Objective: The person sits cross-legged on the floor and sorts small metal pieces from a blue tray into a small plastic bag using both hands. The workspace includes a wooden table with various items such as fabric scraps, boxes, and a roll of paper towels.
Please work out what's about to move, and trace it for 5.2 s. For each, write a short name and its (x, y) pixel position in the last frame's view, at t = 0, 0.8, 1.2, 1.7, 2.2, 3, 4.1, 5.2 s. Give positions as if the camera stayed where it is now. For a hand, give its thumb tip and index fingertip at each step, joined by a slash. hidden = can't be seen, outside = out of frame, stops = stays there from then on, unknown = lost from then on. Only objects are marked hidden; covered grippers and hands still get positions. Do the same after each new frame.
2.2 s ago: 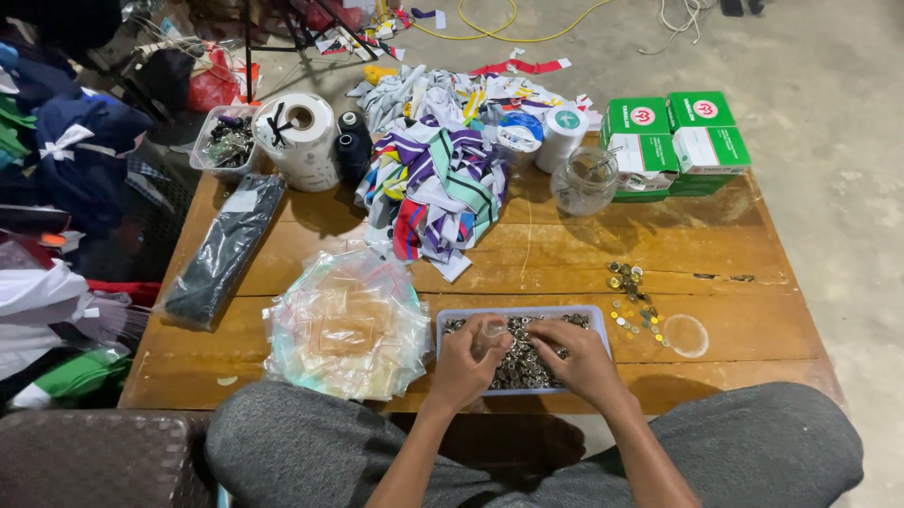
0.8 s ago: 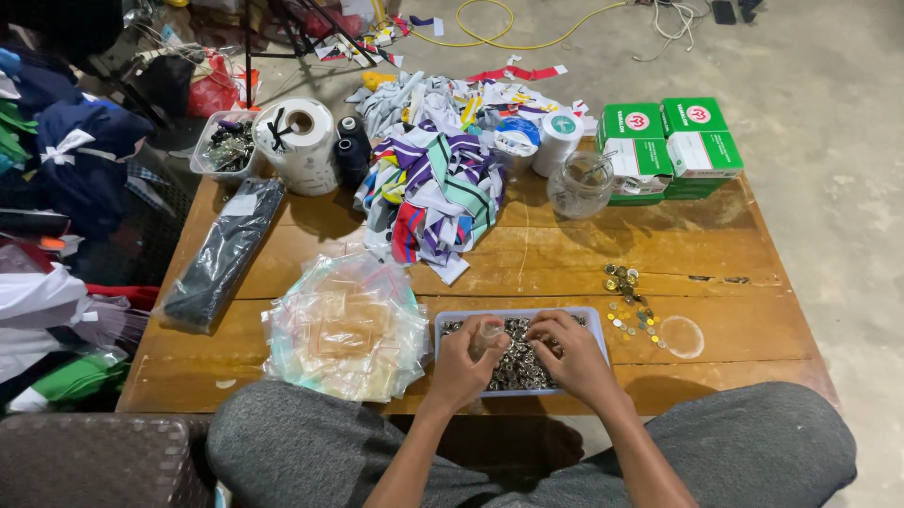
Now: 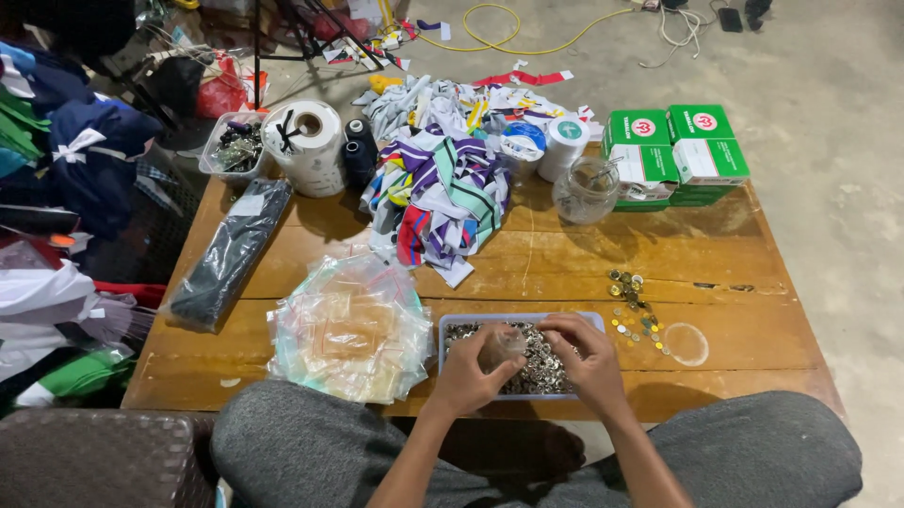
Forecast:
small clear plastic bag: (501, 347) (488, 332) (486, 338) (488, 337) (471, 331) (493, 338) (465, 321) (494, 340)
left hand: (519, 364)/(520, 333) (511, 348)/(499, 319) (512, 347)/(496, 313) (512, 348)/(500, 316) (491, 332)/(484, 315) (513, 347)/(506, 323) (488, 327)/(475, 303) (521, 358)/(499, 305)
right hand: (547, 333)/(540, 326) (528, 352)/(519, 336) (534, 351)/(523, 336) (536, 353)/(525, 340) (544, 336)/(538, 327) (529, 331)/(522, 321) (512, 352)/(508, 339) (524, 350)/(521, 335)

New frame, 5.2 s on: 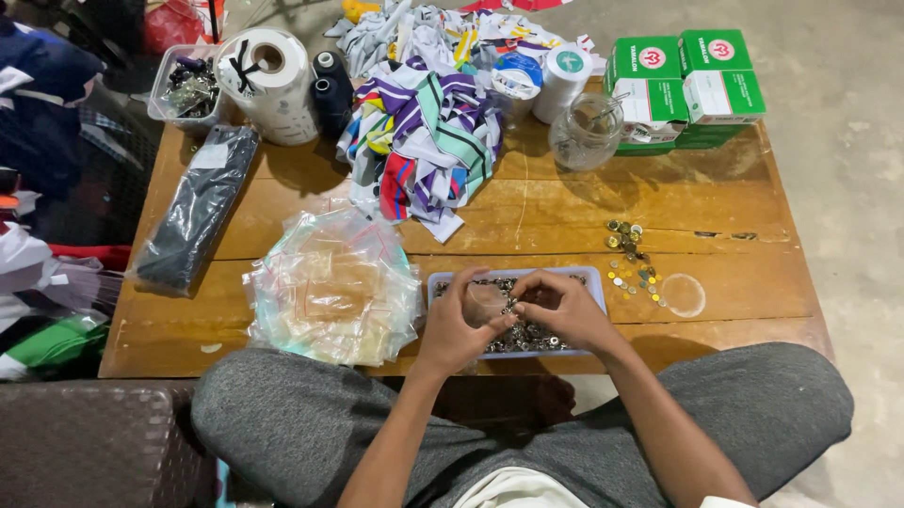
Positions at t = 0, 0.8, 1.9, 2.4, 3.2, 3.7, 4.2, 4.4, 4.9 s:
small clear plastic bag: (484, 303) (500, 322) (491, 316) (500, 329) (511, 315) (514, 314) (494, 296) (490, 293) (481, 299)
left hand: (513, 321)/(489, 266) (510, 313)/(511, 300) (523, 322)/(504, 295) (526, 332)/(512, 308) (518, 343)/(504, 328) (522, 341)/(514, 330) (516, 321)/(506, 293) (511, 313)/(499, 292) (512, 312)/(498, 289)
right hand: (517, 311)/(514, 295) (511, 306)/(514, 304) (522, 293)/(520, 292) (512, 318)/(507, 312) (531, 301)/(531, 301) (540, 298)/(533, 292) (517, 327)/(510, 306) stops

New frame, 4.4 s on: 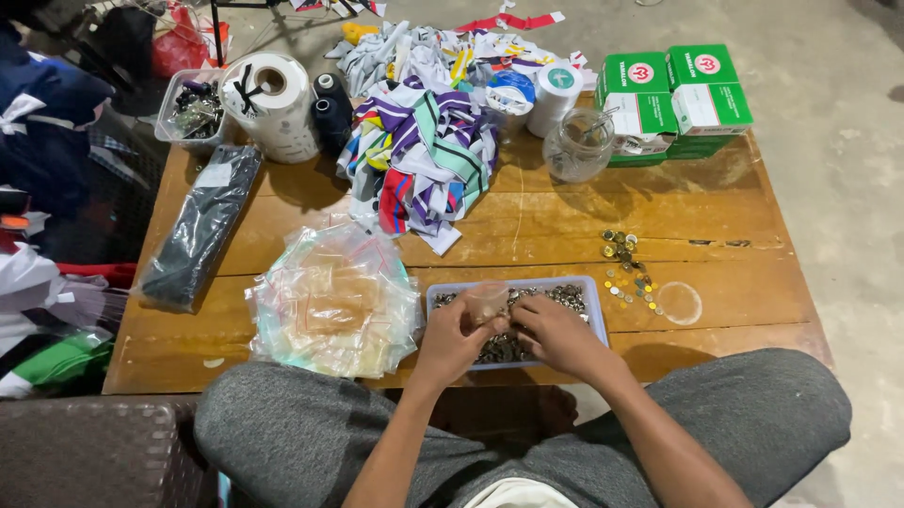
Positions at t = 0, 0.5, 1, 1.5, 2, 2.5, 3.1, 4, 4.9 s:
left hand: (507, 322)/(495, 301) (507, 320)/(494, 298) (498, 313)/(493, 296) (498, 316)/(494, 295) (495, 321)/(495, 295) (496, 322)/(496, 296) (510, 328)/(491, 311) (514, 324)/(497, 297) (494, 309)/(489, 295)
right hand: (520, 338)/(513, 322) (519, 331)/(510, 319) (525, 319)/(510, 312) (513, 333)/(511, 326) (522, 324)/(508, 314) (523, 327)/(509, 311) (518, 311)/(512, 302) (510, 337)/(506, 326) (520, 331)/(510, 322)

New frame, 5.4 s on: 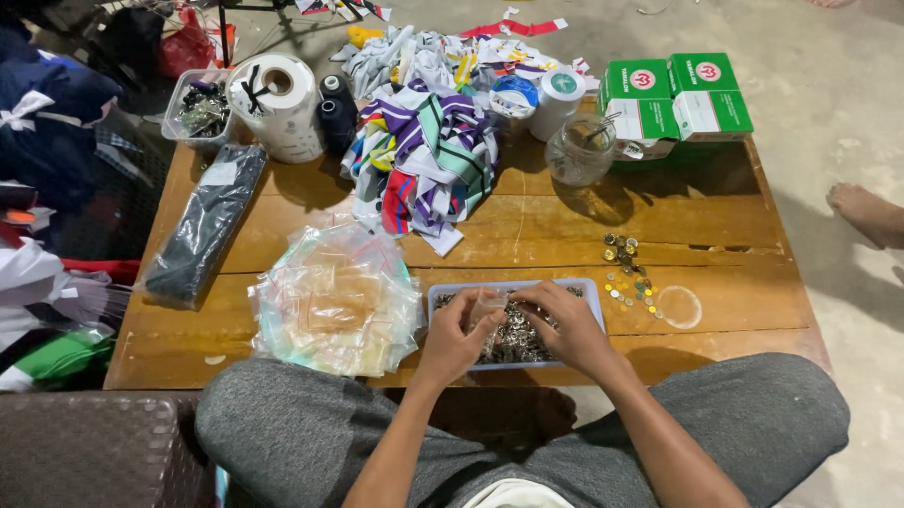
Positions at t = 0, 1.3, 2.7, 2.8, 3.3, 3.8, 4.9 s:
small clear plastic bag: (487, 308) (469, 304) (504, 322) (494, 318) (483, 309) (484, 312) (482, 318)
left hand: (502, 313)/(499, 300) (482, 297)/(483, 280) (509, 340)/(505, 309) (509, 328)/(505, 303) (494, 325)/(496, 300) stops
right hand: (520, 313)/(510, 300) (539, 298)/(534, 289) (528, 311)/(517, 304) (534, 300)/(525, 292) (521, 327)/(513, 318) (509, 328)/(506, 309) (518, 317)/(515, 309)

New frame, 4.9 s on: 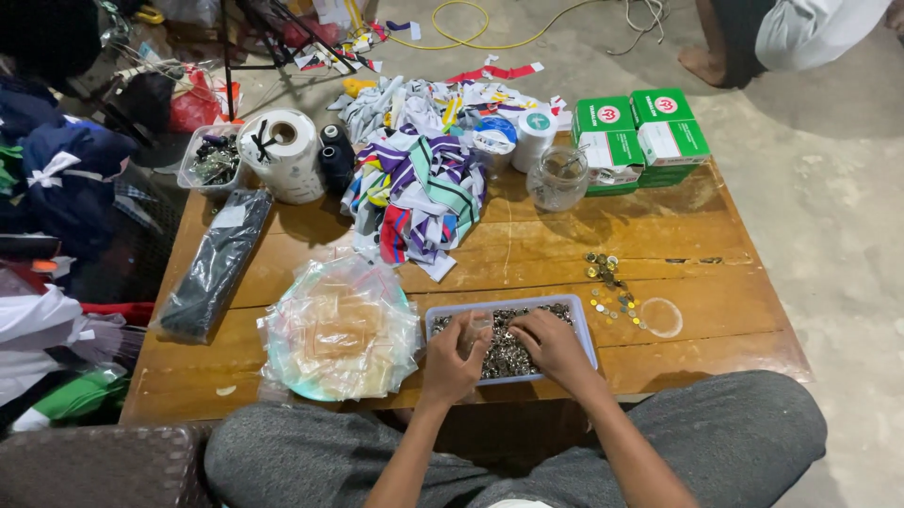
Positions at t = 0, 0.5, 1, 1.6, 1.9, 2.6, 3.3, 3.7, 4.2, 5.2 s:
small clear plastic bag: (476, 332) (471, 331) (468, 330) (487, 331) (491, 339) (478, 320) (486, 318) (489, 322) (495, 330) (482, 319)
left hand: (492, 333)/(486, 317) (489, 332)/(484, 317) (483, 328)/(480, 317) (503, 342)/(493, 318) (501, 354)/(496, 324) (493, 341)/(480, 326) (498, 336)/(488, 320) (511, 334)/(492, 318) (509, 347)/(503, 323) (498, 337)/(484, 328)

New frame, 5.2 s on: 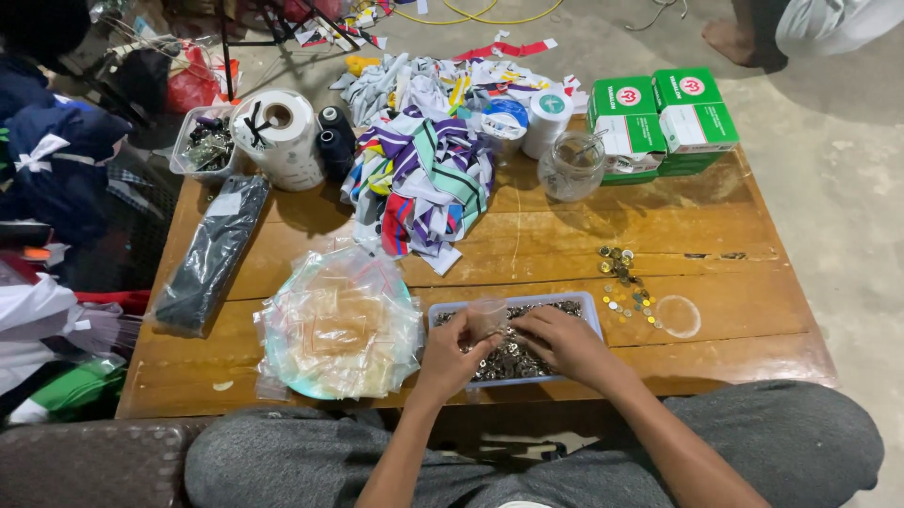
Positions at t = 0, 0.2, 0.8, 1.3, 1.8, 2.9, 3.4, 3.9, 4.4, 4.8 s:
small clear plastic bag: (486, 320) (487, 323) (488, 329) (499, 341) (485, 327) (488, 325) (482, 329) (474, 330) (499, 348) (485, 336)
left hand: (502, 340)/(487, 329) (503, 342)/(482, 337) (513, 344)/(497, 312) (518, 355)/(503, 324) (501, 335)/(492, 314) (511, 346)/(496, 310) (511, 348)/(496, 314) (498, 335)/(487, 320) (519, 363)/(511, 335) (504, 335)/(503, 324)
right hand: (523, 341)/(514, 327) (519, 337)/(514, 324) (525, 336)/(516, 323) (520, 332)/(518, 324) (516, 349)/(511, 328) (528, 338)/(517, 330) (530, 339)/(515, 329) (525, 327)/(515, 319) (509, 338)/(507, 330) (526, 319)/(520, 316)

